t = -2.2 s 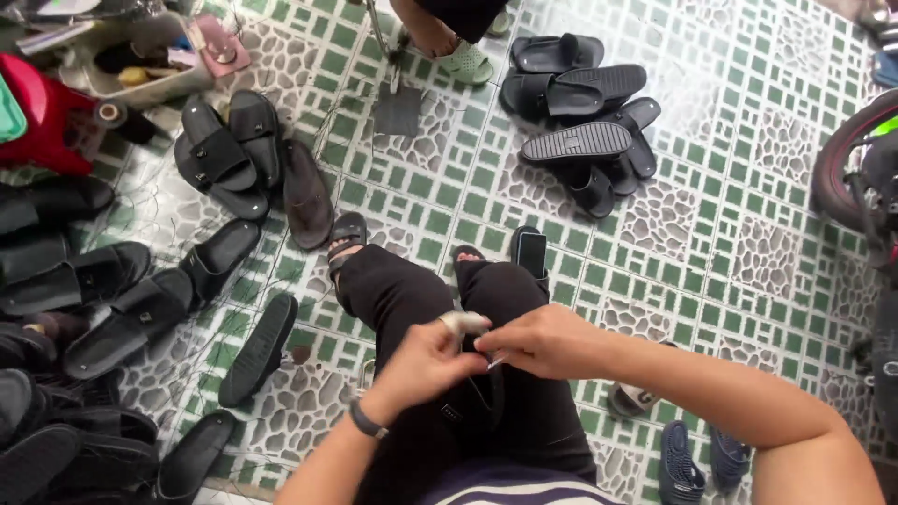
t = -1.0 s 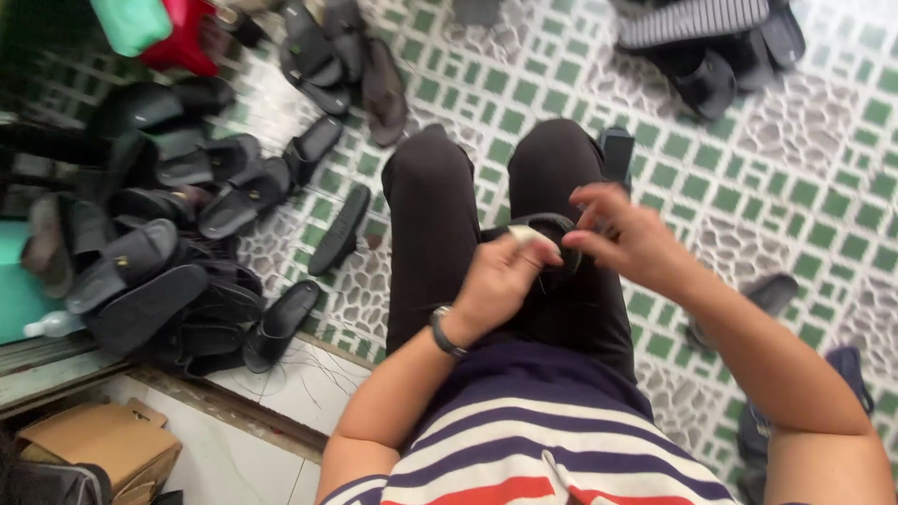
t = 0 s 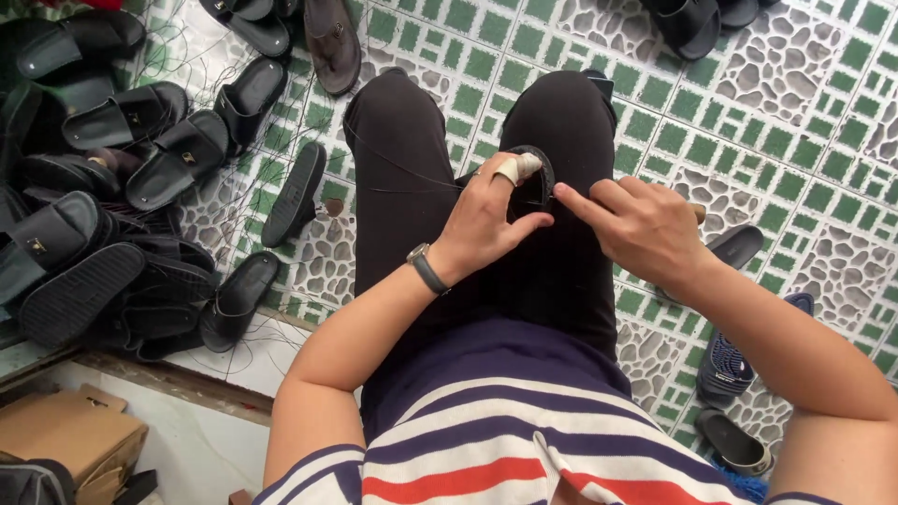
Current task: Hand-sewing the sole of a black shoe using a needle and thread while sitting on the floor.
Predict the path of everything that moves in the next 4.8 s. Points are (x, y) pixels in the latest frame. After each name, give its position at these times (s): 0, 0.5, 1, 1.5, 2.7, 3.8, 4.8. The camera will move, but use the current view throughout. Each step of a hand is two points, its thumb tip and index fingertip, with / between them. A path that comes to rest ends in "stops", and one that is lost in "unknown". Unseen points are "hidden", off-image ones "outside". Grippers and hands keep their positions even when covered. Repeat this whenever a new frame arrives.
black slide sandal: (522, 189) (520, 191) (504, 179) (504, 176) (508, 201) (508, 201) (503, 170)
wooden-handled sewing awl: (617, 205) (629, 215) (552, 205) (558, 214) hidden (557, 212) (565, 202)
black thread: (414, 177) (416, 176) (410, 179) (421, 171) (422, 183) (445, 187) (423, 172)
left hand: (556, 220)/(538, 161) (548, 229)/(532, 174) (539, 229)/(515, 227) (550, 232)/(546, 199) (360, 148)/(335, 129) (309, 145)/(271, 98) (535, 240)/(524, 228)
right hand: (598, 208)/(560, 183) (589, 213)/(557, 195) (569, 212)/(557, 190) (587, 218)/(556, 200) unknown

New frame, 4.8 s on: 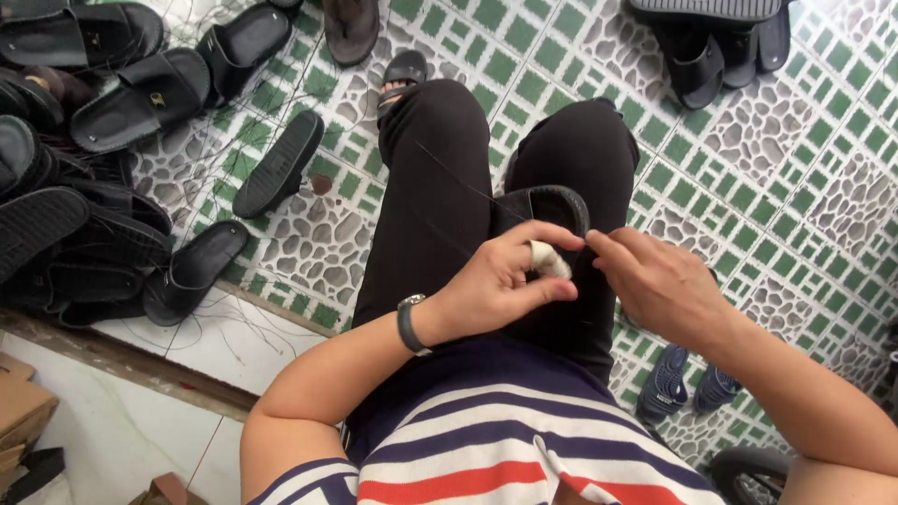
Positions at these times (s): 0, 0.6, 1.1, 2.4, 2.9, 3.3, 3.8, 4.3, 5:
black slide sandal: (542, 215) (539, 234) (543, 231) (529, 242) (549, 236) (545, 223) (548, 242) (550, 230) (552, 253)
wooden-handled sewing awl: (589, 250) (586, 253) (583, 255) (566, 254) (574, 255) (604, 267) (646, 284) (598, 298) (606, 307)
black thread: (456, 203) (523, 242) (443, 220) (466, 212) (465, 198) (461, 211) (455, 230) (457, 253) (550, 271)
left hand: (568, 290)/(554, 275) (500, 229)/(494, 183) (555, 268)/(556, 228) (515, 300)/(521, 294) (541, 258)/(544, 227) (574, 270)/(583, 248) (553, 300)/(560, 229) (577, 316)/(580, 254) (538, 275)/(521, 282)
right hand: (598, 262)/(586, 231) (653, 283)/(626, 239) (620, 264)/(586, 240) (583, 267)/(576, 240) (590, 267)/(583, 243) (675, 314)/(632, 261) (594, 294)/(606, 269) (578, 297)/(574, 292) (604, 272)/(584, 260)

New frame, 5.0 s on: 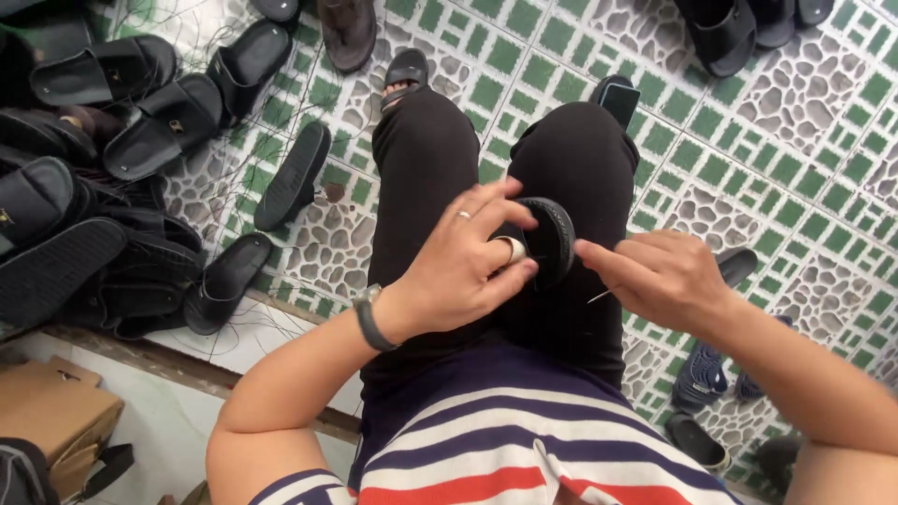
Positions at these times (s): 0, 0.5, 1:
wooden-handled sewing awl: (606, 293) (590, 269) (575, 247)
black thread: (544, 258) (494, 232) (442, 205)
left hand: (528, 263)/(512, 271) (555, 264)/(564, 232) (519, 251)/(517, 211)
right hand: (604, 256)/(581, 244) (586, 271)/(577, 238) (618, 254)/(577, 229)

